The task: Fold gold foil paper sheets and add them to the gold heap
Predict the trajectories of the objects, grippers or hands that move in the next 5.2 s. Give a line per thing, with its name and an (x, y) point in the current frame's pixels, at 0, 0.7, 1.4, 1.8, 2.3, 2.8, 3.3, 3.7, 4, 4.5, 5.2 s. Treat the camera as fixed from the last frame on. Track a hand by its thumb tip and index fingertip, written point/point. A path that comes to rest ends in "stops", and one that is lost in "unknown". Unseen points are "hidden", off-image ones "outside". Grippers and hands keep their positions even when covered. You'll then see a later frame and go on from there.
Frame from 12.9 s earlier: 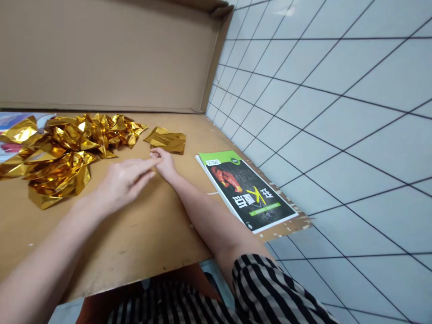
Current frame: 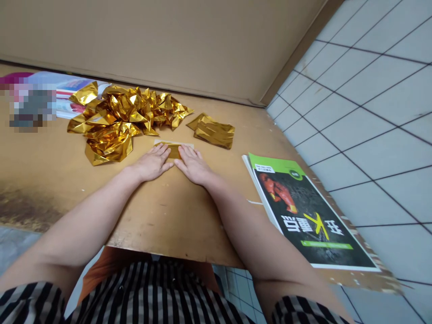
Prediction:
left hand: (172, 162)/(169, 150) (180, 164)/(173, 147) (167, 156)/(166, 144) (169, 156)/(166, 145) (183, 167)/(180, 150) (165, 153)/(164, 146) (158, 150)/(160, 146) (158, 150)/(160, 136) (155, 149)/(160, 137) (152, 155)/(159, 153) (170, 168)/(178, 161)
right hand: (170, 158)/(174, 147) (175, 160)/(176, 147) (159, 156)/(164, 143) (177, 154)/(181, 145) (179, 155)/(181, 145) (180, 155)/(181, 145) (182, 152)/(182, 144) (186, 155)/(187, 141) (190, 156)/(185, 145) (193, 159)/(183, 158) (168, 164)/(164, 154)

